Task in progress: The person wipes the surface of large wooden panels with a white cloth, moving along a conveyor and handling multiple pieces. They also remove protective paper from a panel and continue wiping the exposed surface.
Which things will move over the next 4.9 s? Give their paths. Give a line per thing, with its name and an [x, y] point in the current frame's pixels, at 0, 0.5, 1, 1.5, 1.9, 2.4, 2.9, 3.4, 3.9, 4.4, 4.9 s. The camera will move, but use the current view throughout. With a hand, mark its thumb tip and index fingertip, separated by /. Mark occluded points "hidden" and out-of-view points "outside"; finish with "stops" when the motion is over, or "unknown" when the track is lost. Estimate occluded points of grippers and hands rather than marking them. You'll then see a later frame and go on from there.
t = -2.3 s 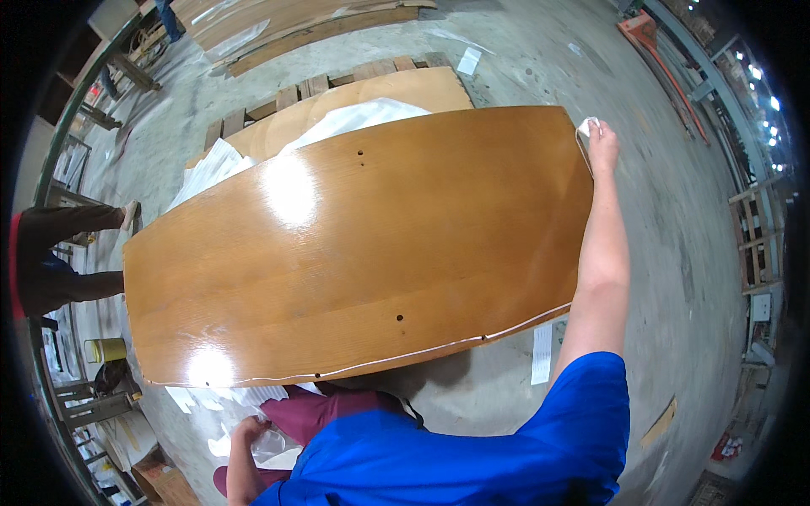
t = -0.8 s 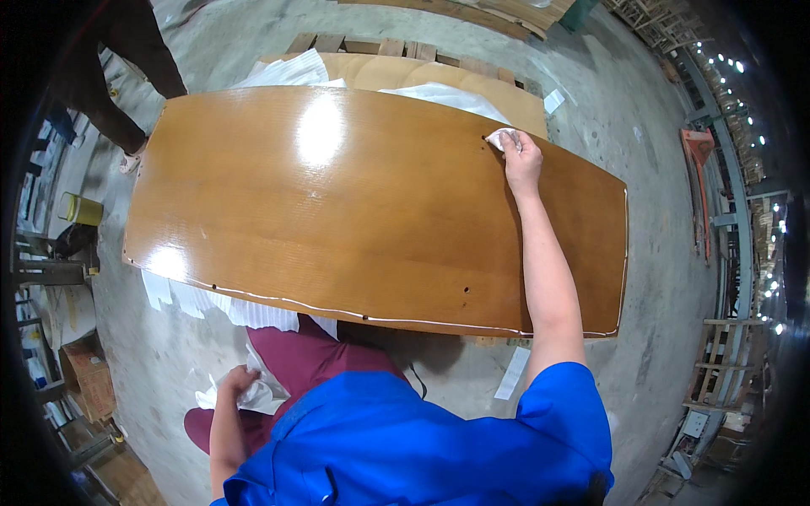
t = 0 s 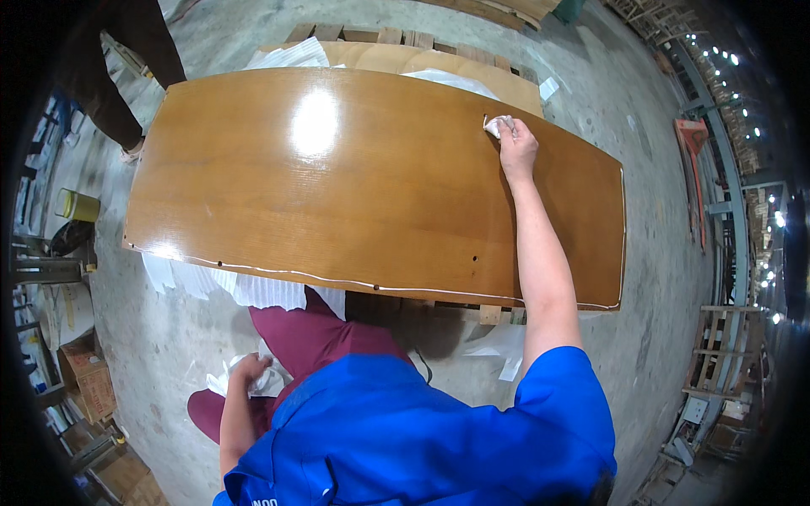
small white glue pouch: [499, 125] [494, 199] [495, 259] [489, 278] [506, 282] [523, 326] [488, 364] [205, 383] [206, 351] [122, 460] hidden
crumpled white wrapping bundle: [257, 378] [256, 371] [251, 367] [245, 360] [238, 353] [221, 356] [240, 353] [273, 355] [276, 355] outside outside
translucent plastic sheet: [494, 344] [494, 344] [494, 344] [494, 344] [494, 344] [494, 344] [495, 345] [251, 352] hidden hidden hidden
left hand: [271, 359]/[266, 361] [270, 358]/[265, 359] [267, 358]/[262, 356] [265, 359]/[259, 357] [254, 355]/[250, 353] [237, 357]/[231, 352] [236, 356]/[234, 344] [249, 389]/[235, 359] [228, 403]/[218, 385] outside outside
right hand: [501, 120]/[502, 121] [499, 196]/[501, 198] [498, 256]/[501, 256] [490, 280]/[492, 275] [518, 290]/[517, 275] [530, 320]/[528, 316] [489, 353]/[483, 353] [198, 379]/[198, 381] [171, 381]/[179, 394] unknown

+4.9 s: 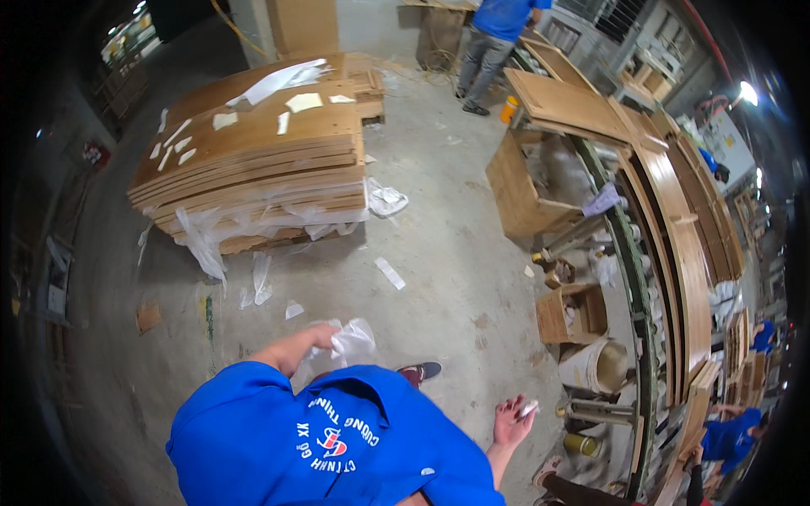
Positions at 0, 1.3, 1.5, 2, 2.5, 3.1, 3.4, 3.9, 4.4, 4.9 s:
small white glue pouch: [528, 409] [602, 290] [591, 290] [608, 208] [566, 180] [410, 140] [313, 161] [274, 156] [308, 109] [318, 96]
crumpled white wrapping bundle: [347, 344] [560, 173] [559, 178] [559, 178] [559, 178] [559, 178] [559, 178] hidden hidden hidden
left hand: [336, 354]/[344, 337] [546, 187]/[545, 184] [538, 206]/[535, 207] [601, 210]/[598, 221] [561, 183]/[556, 182] [413, 150]/[412, 161] [322, 166]/[331, 173] [278, 173]/[278, 178] [263, 166]/[261, 169] [169, 157]/[169, 163]
right hand: [537, 410]/[530, 401] [617, 249]/[612, 248] [615, 234]/[613, 236] [613, 213]/[611, 210] [571, 185]/[564, 178] [422, 142]/[417, 143] [323, 158]/[315, 156] [274, 165]/[269, 163] [303, 108]/[298, 110] [298, 91]/[297, 94]

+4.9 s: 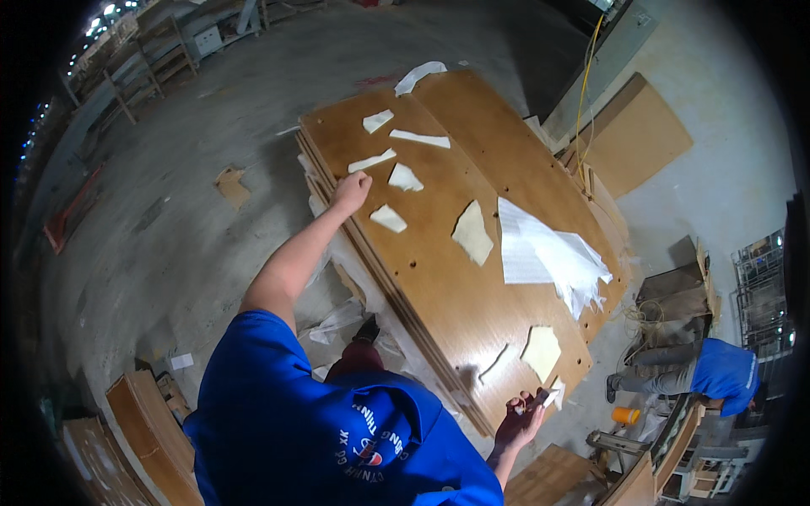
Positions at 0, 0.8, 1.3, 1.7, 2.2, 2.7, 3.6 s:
small white glue pouch: [549, 397] [542, 343] [535, 338] [533, 347] [536, 378] [541, 438] [523, 485]
small tapered foam scrap: [377, 121] [424, 134] [386, 163] hidden hidden hidden hidden
long foam strip: [420, 138] [436, 142] [397, 159] [428, 172] [421, 234] [493, 219] [592, 259]
triangular foam scrap: [405, 178] [405, 178] [405, 178] [411, 173] [405, 231] hidden hidden
small wedge-shaped foam scrap: [389, 219] [389, 219] [389, 219] [389, 219] [386, 235] [458, 234] [550, 277]
large beige foam scrap: [472, 233] [472, 233] [472, 233] [472, 233] [472, 233] [488, 243] [586, 280]
large cream foam scrap: [542, 352] [542, 352] [542, 352] [542, 352] [542, 352] [542, 352] [582, 290]
left hand: [373, 179]/[366, 181] [418, 142]/[416, 139] [381, 175]/[378, 165] [403, 184]/[406, 168] [395, 239]/[406, 218] [472, 241]/[472, 220] [571, 283]/[573, 264]
right hand: [543, 407]/[542, 390] [540, 336]/[534, 325] [535, 331]/[531, 318] [532, 337]/[529, 324] [539, 377]/[538, 360] [554, 445]/[556, 428] [532, 489]/[534, 478]

